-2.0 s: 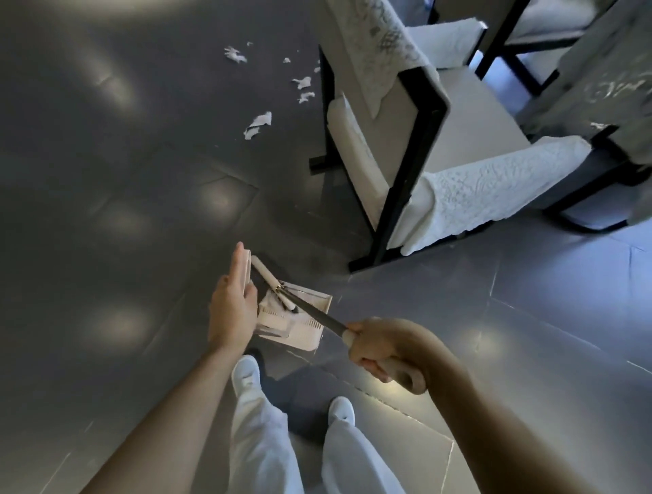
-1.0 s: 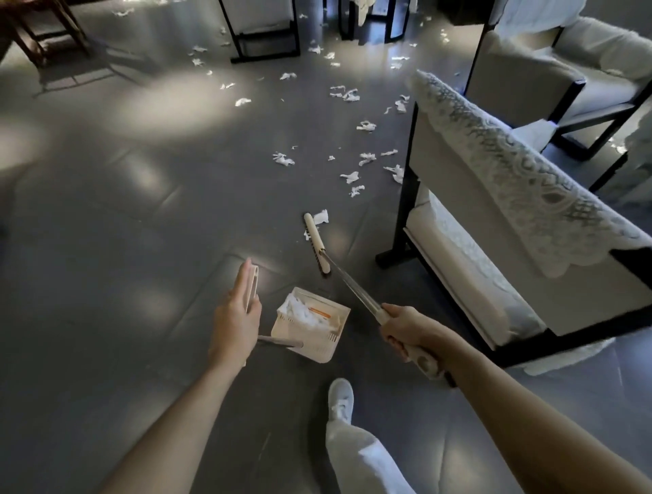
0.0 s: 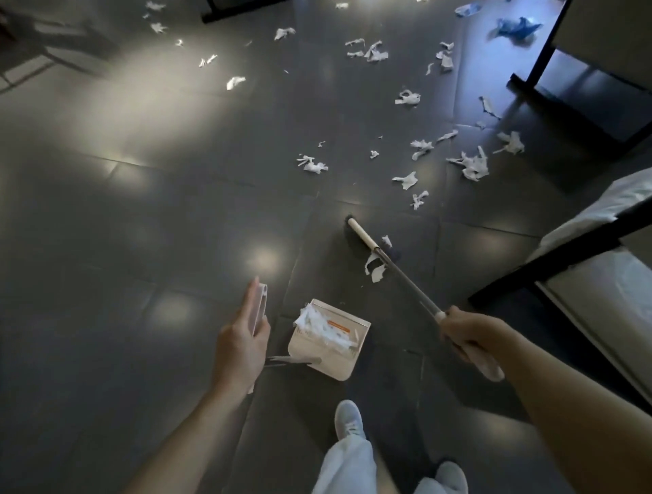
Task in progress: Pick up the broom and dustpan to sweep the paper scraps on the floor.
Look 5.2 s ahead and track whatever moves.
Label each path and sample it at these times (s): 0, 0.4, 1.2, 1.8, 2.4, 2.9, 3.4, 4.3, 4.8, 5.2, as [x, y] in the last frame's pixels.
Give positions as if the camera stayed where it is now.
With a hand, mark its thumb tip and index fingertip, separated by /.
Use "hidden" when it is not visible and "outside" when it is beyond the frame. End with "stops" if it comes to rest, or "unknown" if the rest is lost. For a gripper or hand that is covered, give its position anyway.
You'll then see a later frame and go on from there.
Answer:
broom with metal shaft: [403, 277] [398, 276] [400, 280] [371, 303] [473, 141] [470, 126] [454, 95] [453, 62] [502, 31] [485, 54]
beige long-handled dustpan: [328, 340] [316, 328] [329, 325] [323, 309] [409, 152] [420, 112] [404, 86] [408, 62] [445, 39] [452, 35]
heap of white paper scraps: [321, 327] [307, 315] [321, 308] [315, 295] [406, 141] [419, 102] [404, 77] [408, 54] [445, 32] [452, 28]
long torn white paper scrap: [376, 265] [377, 266] [345, 305] hidden hidden hidden hidden hidden hidden hidden
small white paper scrap: [406, 180] [406, 180] [406, 180] [406, 180] [406, 180] [406, 180] [413, 73] hidden hidden hidden
small twisted white paper scrap: [420, 200] [420, 200] [420, 200] [420, 200] [420, 200] [420, 200] [416, 87] hidden hidden hidden
crumpled white paper scrap: [422, 149] [422, 149] [422, 149] [422, 149] [422, 149] [422, 149] [422, 149] [422, 149] [422, 149] [408, 156]
short white paper strip: [447, 135] [447, 135] [447, 135] [447, 135] [447, 135] [447, 135] [447, 135] [447, 135] [447, 135] [471, 35]
left hand: [262, 317]/[254, 277] [270, 303]/[261, 261] [283, 291]/[272, 249] [268, 259]/[256, 219] [361, 117]/[362, 78] [395, 70]/[399, 36] [384, 57]/[389, 24] [393, 26]/outside [424, 9]/outside [425, 1]/outside
right hand: [443, 324]/[447, 327] [445, 319]/[446, 324] [458, 328]/[455, 337] [446, 346]/[438, 349] [506, 176]/[501, 173] [500, 152]/[495, 156] [497, 123]/[490, 117] [484, 90]/[476, 88] [522, 51]/[513, 59] [527, 62]/[511, 74]

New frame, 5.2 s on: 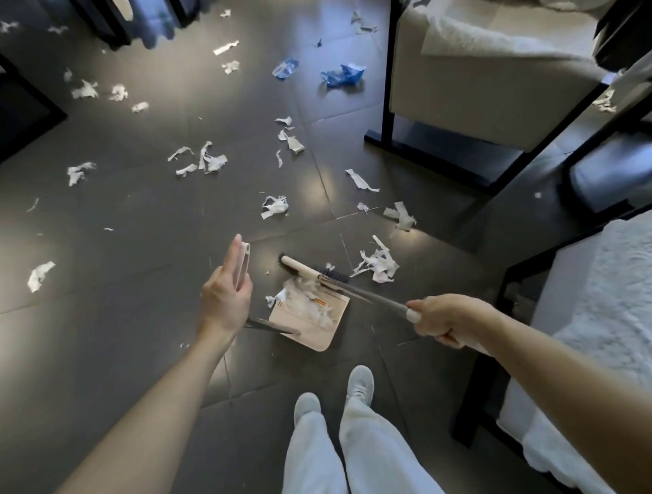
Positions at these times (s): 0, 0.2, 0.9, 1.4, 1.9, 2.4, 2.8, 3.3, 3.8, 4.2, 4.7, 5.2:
broom with metal shaft: [361, 293] [364, 309] [404, 277] [376, 305] [367, 272] [376, 290] [469, 279] [453, 284] [556, 231] [616, 179] outside [639, 111]
beige long-handled dustpan: [309, 314] [305, 313] [331, 290] [319, 290] [301, 287] [322, 278] [389, 263] [426, 253] [479, 216] [517, 156] [571, 108] [574, 94]
heap of white paper scraps: [304, 301] [292, 298] [329, 275] [314, 270] [303, 271] [323, 261] [392, 245] [421, 230] [479, 200] [522, 145] [576, 97] [578, 86]
large crumpled white paper scrap: [379, 264] [379, 264] [378, 267] [336, 277] [333, 283] hidden hidden hidden hidden hidden hidden hidden
left hand: [244, 276]/[232, 234] [254, 269]/[245, 226] [300, 226]/[306, 186] [295, 229]/[297, 187] [279, 230]/[279, 189] [300, 225]/[306, 184] [365, 211]/[378, 168] [406, 189]/[419, 147] [446, 156]/[470, 107] [493, 107]/[520, 62] [538, 78]/[577, 30] [534, 73]/[567, 29]
right hand: [425, 320]/[406, 313] [453, 352]/[423, 335] [433, 329]/[432, 310] [443, 373]/[429, 338] [412, 320]/[405, 301] [428, 367]/[421, 334] [507, 352]/[508, 322] [497, 355]/[477, 332] [597, 308]/[587, 282] [640, 238]/[620, 227] outside [639, 140]/[637, 137]

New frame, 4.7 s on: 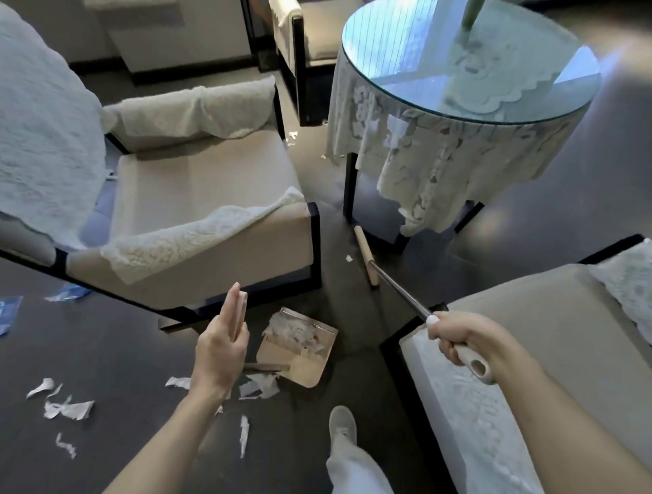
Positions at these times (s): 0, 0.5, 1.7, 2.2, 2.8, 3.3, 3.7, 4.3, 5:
broom with metal shaft: [399, 289] [353, 263] outside outside outside outside outside outside outside
beige long-handled dustpan: [297, 347] [289, 321] outside outside outside outside outside outside outside
heap of white paper scraps: [292, 331] [287, 310] outside outside outside outside outside outside outside
folded white paper scrap: [261, 385] [261, 385] [261, 385] [261, 385] [216, 483] hidden hidden hidden hidden
wavy white paper strip: [178, 383] [178, 383] [178, 383] [178, 383] outside hidden hidden hidden hidden
left hand: [244, 328]/[237, 283] [237, 318]/[229, 274] outside outside outside outside outside outside outside
right hand: [435, 337]/[427, 322] [373, 289]/[370, 292] outside outside outside outside outside outside outside

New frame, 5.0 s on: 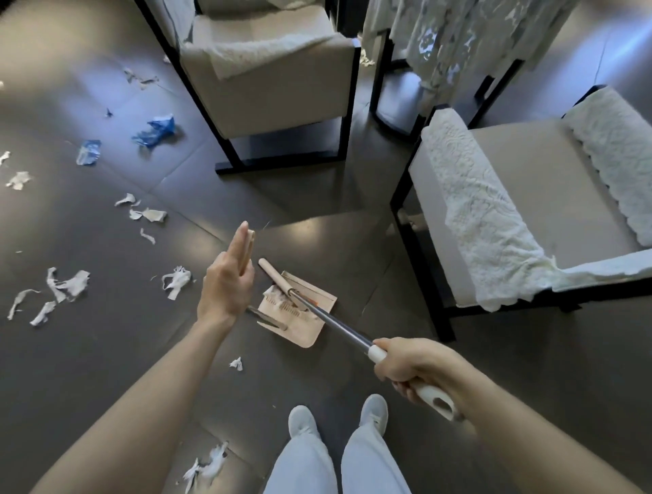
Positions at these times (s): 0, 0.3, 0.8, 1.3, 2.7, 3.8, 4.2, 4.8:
broom with metal shaft: [330, 321] [225, 270] outside outside outside outside outside outside
beige long-handled dustpan: [296, 311] [189, 268] outside outside outside outside outside outside
heap of white paper scraps: [284, 298] [167, 260] outside outside hidden hidden hidden outside
left hand: [247, 263]/[241, 223] [95, 249]/[58, 207] outside outside unknown
right hand: [384, 367]/[369, 352] [284, 309]/[274, 293] [55, 178]/[44, 182] outside outside outside outside outside

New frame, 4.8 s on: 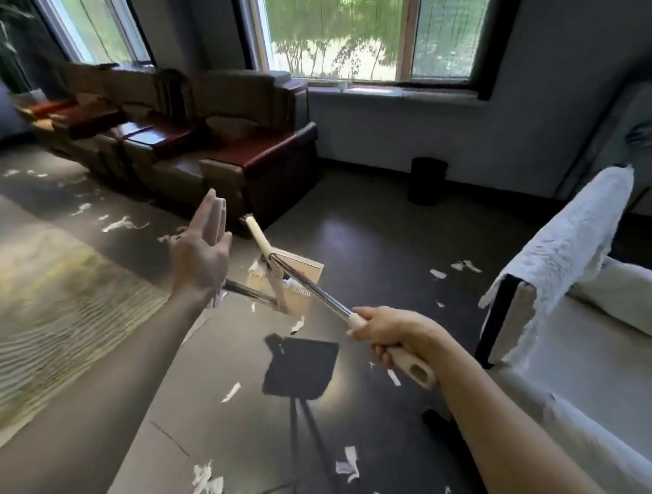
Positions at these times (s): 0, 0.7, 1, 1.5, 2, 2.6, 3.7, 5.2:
broom with metal shaft: [311, 287] [334, 139] [351, 116] [382, 92] [410, 88] [432, 96] [431, 86] [425, 105]
beige long-handled dustpan: [285, 282] [322, 132] [341, 108] [372, 81] [401, 75] [414, 76] [417, 85] [414, 96]
heap of white paper scraps: [266, 269] [314, 124] [335, 101] [369, 75] [391, 76] [416, 77] [421, 88] hidden
left hand: [229, 231]/[211, 192] [299, 105]/[293, 82] [323, 82]/[320, 63] [366, 64]/[367, 46] [399, 72]/[405, 55] [412, 93]/[422, 89] [412, 96]/[411, 95] [396, 116]/[397, 114]
right hand: [353, 332]/[343, 323] [344, 157]/[349, 155] [359, 131]/[365, 129] [384, 105]/[391, 105] [411, 98]/[418, 100] [428, 105]/[436, 110] [419, 98]/[426, 103] [413, 114]/[420, 121]

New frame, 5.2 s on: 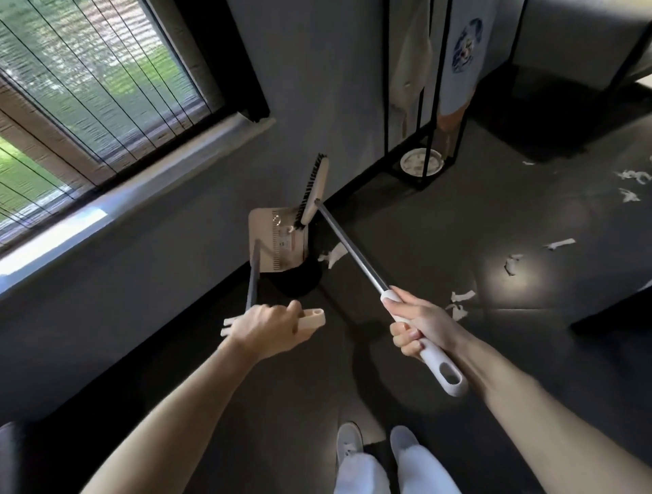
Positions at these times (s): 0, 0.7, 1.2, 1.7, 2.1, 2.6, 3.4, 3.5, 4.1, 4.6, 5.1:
broom with metal shaft: [352, 250] [367, 332] outside hidden hidden hidden hidden hidden hidden hidden hidden
beige long-handled dustpan: [278, 240] [258, 408] outside hidden hidden hidden hidden hidden hidden hidden hidden
left hand: [309, 322]/[291, 309] [245, 309]/[235, 258] outside unknown
right hand: [379, 302]/[380, 286] [376, 436]/[395, 383] outside unknown

